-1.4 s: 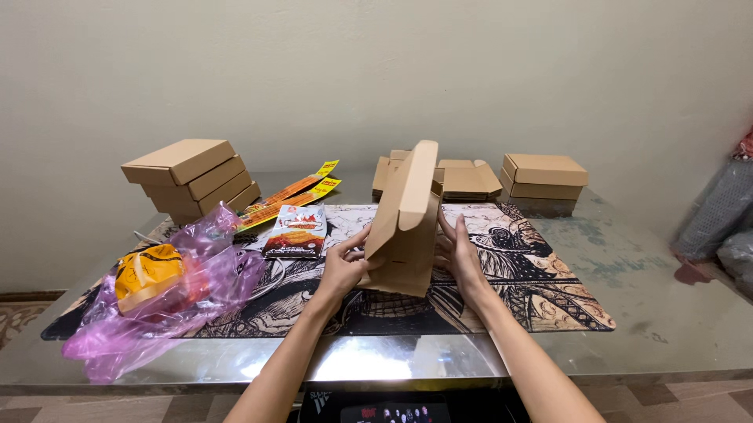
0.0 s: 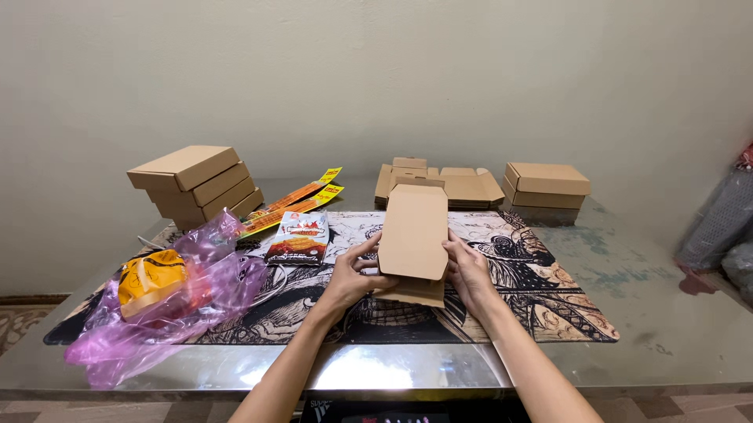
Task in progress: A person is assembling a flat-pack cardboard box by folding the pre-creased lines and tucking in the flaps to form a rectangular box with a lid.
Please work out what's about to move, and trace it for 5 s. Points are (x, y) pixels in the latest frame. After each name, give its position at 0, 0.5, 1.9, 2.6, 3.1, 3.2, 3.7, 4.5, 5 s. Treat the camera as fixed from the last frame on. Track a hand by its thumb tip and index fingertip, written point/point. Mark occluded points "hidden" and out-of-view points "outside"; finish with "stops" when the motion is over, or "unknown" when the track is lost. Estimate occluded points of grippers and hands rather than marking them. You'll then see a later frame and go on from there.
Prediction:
partly folded brown cardboard box: (414, 240) (411, 244) (391, 244) (401, 246) (408, 244) (406, 243) (394, 237) (386, 221) (389, 216)
left hand: (398, 287)/(379, 232) (376, 234)/(374, 218) (374, 245)/(354, 219) (417, 277)/(362, 223) (416, 276)/(365, 223) (410, 255)/(365, 218) (362, 231)/(357, 227) (362, 244)/(360, 239) (366, 254)/(367, 244)
right hand: (441, 242)/(447, 228) (443, 244)/(437, 240) (428, 246)/(431, 227) (438, 238)/(436, 225) (457, 227)/(431, 230) (465, 220)/(430, 225) (422, 244)/(427, 224) (423, 252)/(442, 226) (422, 255)/(439, 225)

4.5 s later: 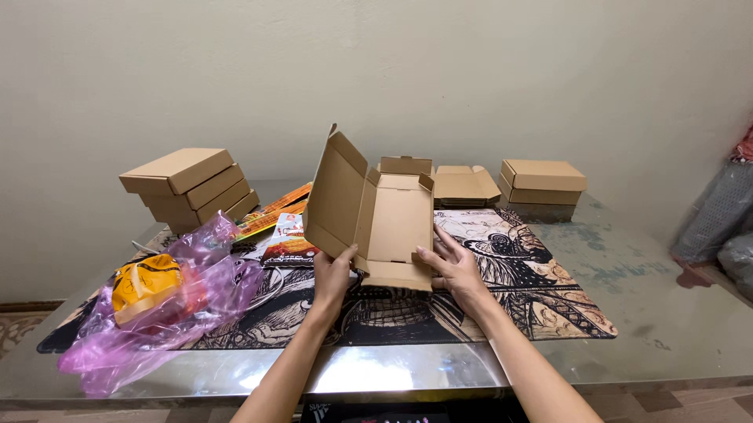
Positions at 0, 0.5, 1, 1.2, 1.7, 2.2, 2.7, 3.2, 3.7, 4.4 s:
partly folded brown cardboard box: (381, 221) (383, 216) (387, 210) (387, 208) (381, 204) (381, 200) (441, 195) (406, 207) (383, 206) (403, 195)
left hand: (357, 245)/(355, 239) (361, 254)/(362, 245) (368, 256)/(362, 245) (367, 252)/(362, 243) (363, 250)/(352, 240) (361, 243)/(358, 239) (406, 243)/(397, 224) (409, 254)/(417, 260) (397, 248)/(378, 259) (390, 231)/(372, 229)
right hand: (419, 252)/(437, 225) (417, 255)/(434, 224) (418, 255)/(437, 221) (416, 255)/(434, 217) (420, 248)/(434, 218) (415, 247)/(433, 219) (439, 245)/(450, 227) (411, 259)/(422, 246) (398, 274)/(405, 248) (415, 253)/(421, 251)

